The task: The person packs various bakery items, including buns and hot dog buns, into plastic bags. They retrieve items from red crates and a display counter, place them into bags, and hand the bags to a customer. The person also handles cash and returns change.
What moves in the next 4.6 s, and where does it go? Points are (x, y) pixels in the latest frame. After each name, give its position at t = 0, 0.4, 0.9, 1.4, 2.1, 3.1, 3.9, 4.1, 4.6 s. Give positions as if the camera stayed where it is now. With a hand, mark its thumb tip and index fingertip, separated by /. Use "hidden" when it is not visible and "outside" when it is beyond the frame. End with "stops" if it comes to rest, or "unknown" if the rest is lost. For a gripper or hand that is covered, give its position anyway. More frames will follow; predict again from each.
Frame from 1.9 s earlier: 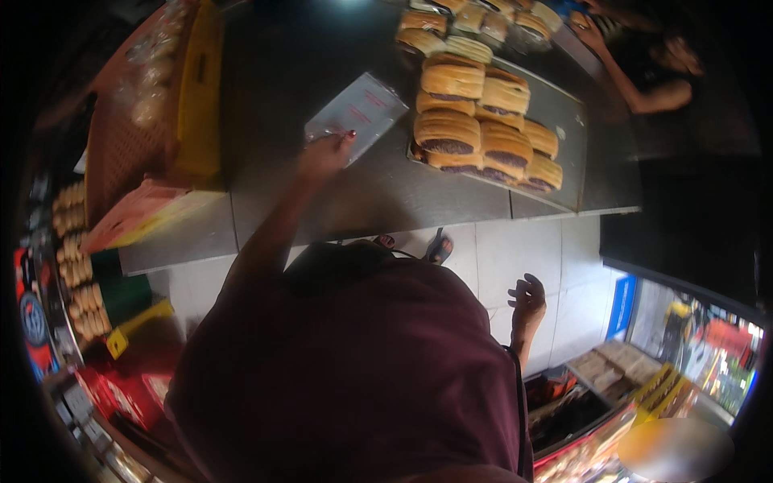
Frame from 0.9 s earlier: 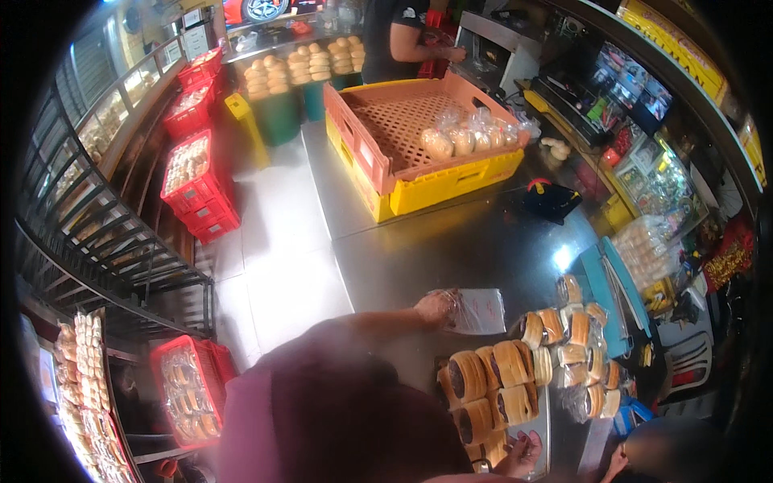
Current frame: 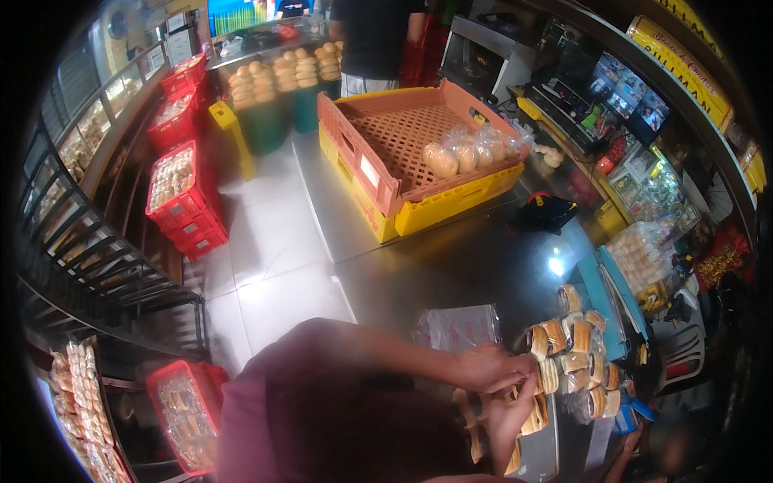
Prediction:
clear plastic bag: (498, 394) (497, 407) (503, 414) (495, 443) (465, 473) (458, 466) (490, 441) (478, 444) (512, 427)
golden bun with purple filling: hidden hidden hidden hidden hidden (473, 456) (491, 434) (472, 439) (510, 434)
left hand: (511, 381)/(519, 369) (520, 399)/(528, 389) (524, 396)/(523, 394) (513, 434)/(508, 431) (486, 468)/(486, 466) (493, 476)/(498, 471) (506, 419)/(505, 425) (501, 426)/(503, 431) (524, 424)/(538, 424)
right hand: (504, 388)/(531, 363) (510, 408)/(529, 393) (521, 423)/(529, 418) (519, 442)/(517, 443) outside outside/(472, 480) (503, 456)/(505, 458) (482, 455)/(483, 459) (535, 462)/(534, 465)

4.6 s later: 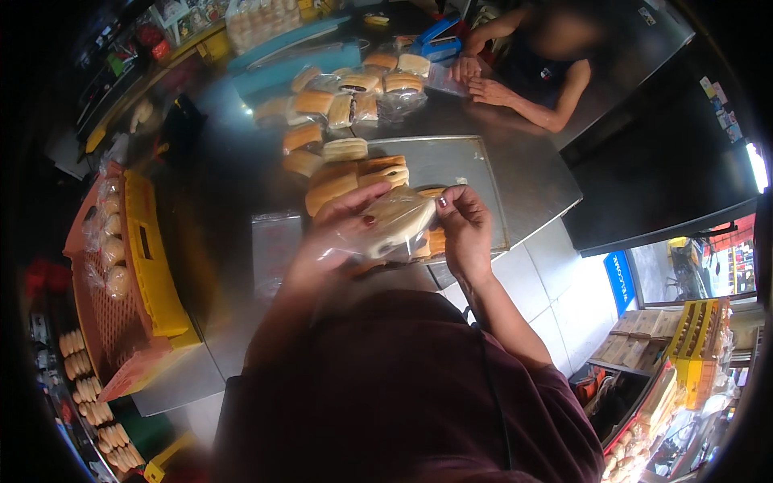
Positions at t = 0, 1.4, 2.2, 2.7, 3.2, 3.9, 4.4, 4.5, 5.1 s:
clear plastic bag: (377, 234) (425, 264) hidden hidden hidden hidden hidden hidden hidden
golden bun with purple filling: (396, 222) (429, 271) hidden hidden hidden hidden hidden hidden hidden
stack of clear printed bags: (277, 251) (277, 251) (277, 251) (280, 249) (277, 247) (277, 242) (266, 274) (265, 279) (254, 287)
left hand: (372, 225)/(385, 190) (419, 226)/(415, 221) (257, 263)/(252, 266) (273, 276)/(272, 276) (279, 283)/(270, 273) (262, 273)/(252, 267) (250, 303)/(246, 306) (245, 309)/(240, 310) (243, 333)/(219, 318)
right hand: (439, 201)/(441, 204) (430, 231)/(425, 231) (437, 208)/(437, 205) (308, 246)/(305, 242) (294, 259)/(288, 244) (290, 252)/(281, 240) (296, 260)/(276, 237) (292, 259)/(271, 235) (450, 121)/(454, 102)

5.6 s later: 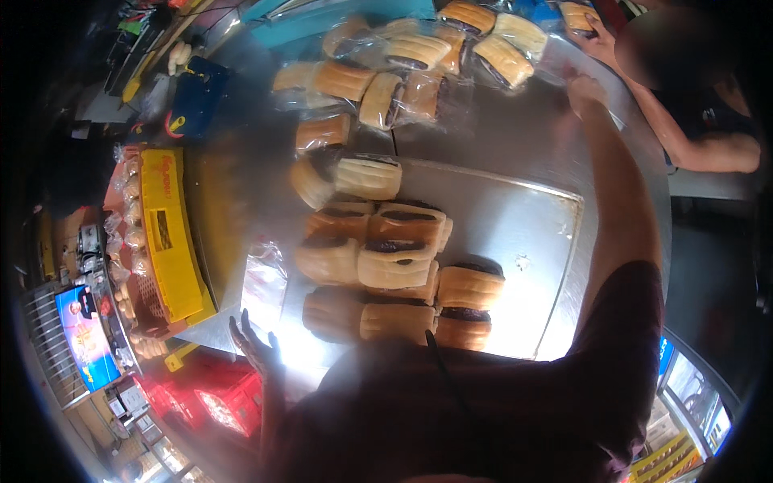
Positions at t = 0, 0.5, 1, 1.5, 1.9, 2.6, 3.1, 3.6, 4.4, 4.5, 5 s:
clear bag with red print: (575, 70) (540, 135) (228, 230) (250, 240) stops
clear plastic bag: hidden hidden hidden (281, 282) (265, 292) (278, 326) (319, 383) (387, 373) (397, 330) (377, 327) (388, 332)
golden bun with purple filling: (397, 324) (397, 324) (397, 324) (397, 324) (397, 324) (397, 324) (397, 324) (397, 324) (385, 340) (370, 334) (382, 327)
left hand: (268, 329)/(242, 313) (262, 310)/(232, 293) (228, 306)/(211, 279) (275, 286)/(270, 281) (248, 282)/(252, 279) (252, 309)/(260, 301) (293, 359)/(308, 369) (387, 365)/(394, 366) (371, 311)/(379, 297) (349, 308)/(353, 297) (354, 312)/(359, 299)
right hand: (571, 81)/(573, 72) (544, 98)/(539, 94) (231, 260)/(229, 241) (276, 288)/(274, 269) (261, 301)/(249, 280) (274, 306)/(280, 302) (340, 360)/(340, 355) (406, 372)/(403, 361) (429, 342)/(431, 335) (415, 334)/(416, 330) (416, 322)/(421, 316)

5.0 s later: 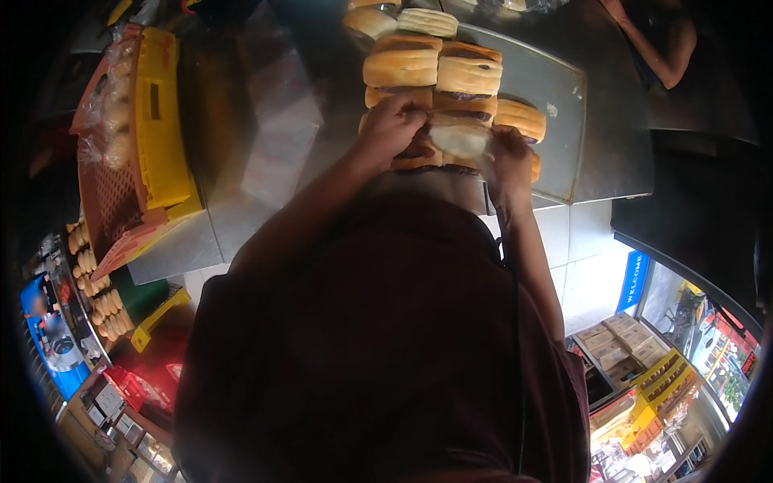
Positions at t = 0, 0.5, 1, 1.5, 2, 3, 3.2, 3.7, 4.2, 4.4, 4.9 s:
clear plastic bag: (457, 151) (442, 142) (439, 146) (436, 126) (440, 122) (464, 99) (471, 91) (473, 99) (501, 92) (550, 27) (537, 21)
golden bun with purple filling: (459, 135) (447, 110) (446, 132) (437, 125) (441, 123) (466, 103) (471, 94) (490, 107) (519, 97) (551, 27) (536, 21)
left hand: (430, 118)/(430, 112) (431, 121)/(436, 71) (437, 116)/(465, 65) (448, 95)/(470, 63) (438, 79)/(442, 69) (479, 67)/(488, 66) (475, 43)/(495, 44) (447, 37)/(441, 19) (383, 27)/(373, 31) (277, 67)/(275, 65) (288, 160)/(277, 152)
right hand: (482, 142)/(485, 136) (496, 98)/(498, 90) (511, 87)/(513, 80) (486, 68)/(473, 57) (463, 104)/(454, 99) (489, 87)/(504, 62) (501, 85)/(506, 67) (517, 79)/(515, 75) (540, 70)/(536, 70) (570, 34)/(559, 30) (466, 16)/(466, 6)

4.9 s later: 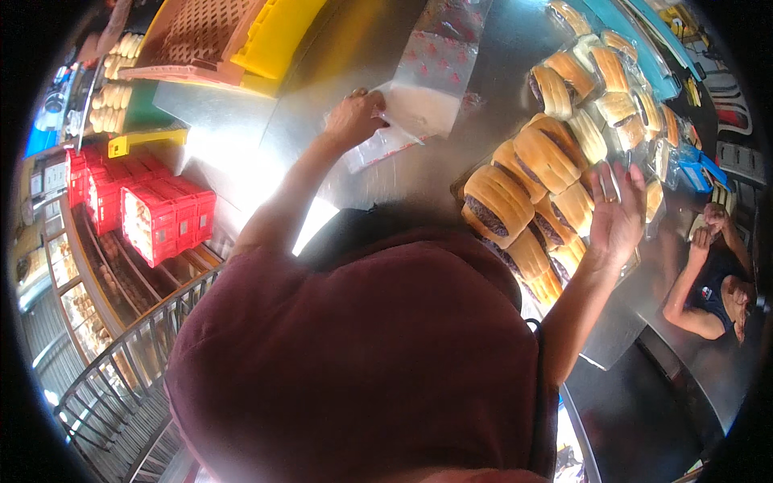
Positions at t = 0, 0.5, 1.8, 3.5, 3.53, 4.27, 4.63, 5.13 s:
clear plastic bag: (414, 112) (427, 115) (526, 201) (524, 223) (524, 228) (515, 234) (509, 231) (495, 224)
golden bun with purple filling: (498, 203) (498, 203) (498, 203) (547, 205) (549, 210) (523, 216) (523, 217) (509, 208)
left hand: (387, 125)/(383, 109) (431, 103)/(424, 99) (510, 143)/(509, 140) (541, 185)/(543, 174) (545, 185)/(548, 175) (506, 178)/(508, 180) (511, 201)/(514, 190) (499, 175)/(504, 175)
right hand: (625, 179)/(631, 168) (539, 168)/(551, 144) (556, 239)/(565, 228) (537, 240)/(538, 239) (543, 242)/(545, 241) (548, 232)/(548, 228) (549, 230)/(547, 225) (535, 222)/(533, 215)

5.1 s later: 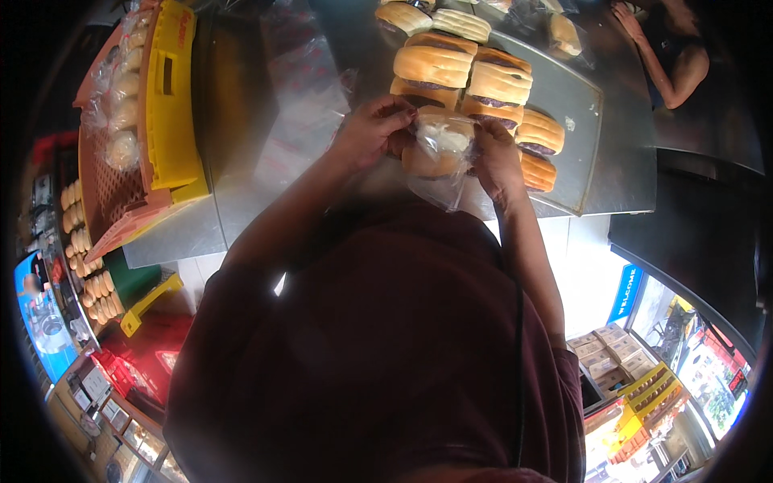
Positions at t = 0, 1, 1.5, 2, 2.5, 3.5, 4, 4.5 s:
clear plastic bag: (441, 155) (417, 158) (420, 131) (471, 188) (470, 132) (445, 113) (428, 128) (482, 94)
golden bun with purple filling: (443, 133) (424, 134) (420, 107) (466, 184) (464, 134) hidden hidden (483, 95)
left hand: (408, 113)/(415, 111) (391, 129)/(401, 125) (377, 112)/(392, 81) (455, 157)/(473, 124) (450, 103)/(446, 99) (436, 121)/(439, 72) (417, 112)/(443, 96) (460, 84)/(468, 57)
right hand: (473, 126)/(468, 122) (454, 128)/(456, 129) (483, 111)/(480, 96) (521, 138)/(530, 142) (489, 107)/(500, 102) (476, 98)/(489, 97) (449, 137)/(455, 125) (560, 108)/(585, 89)

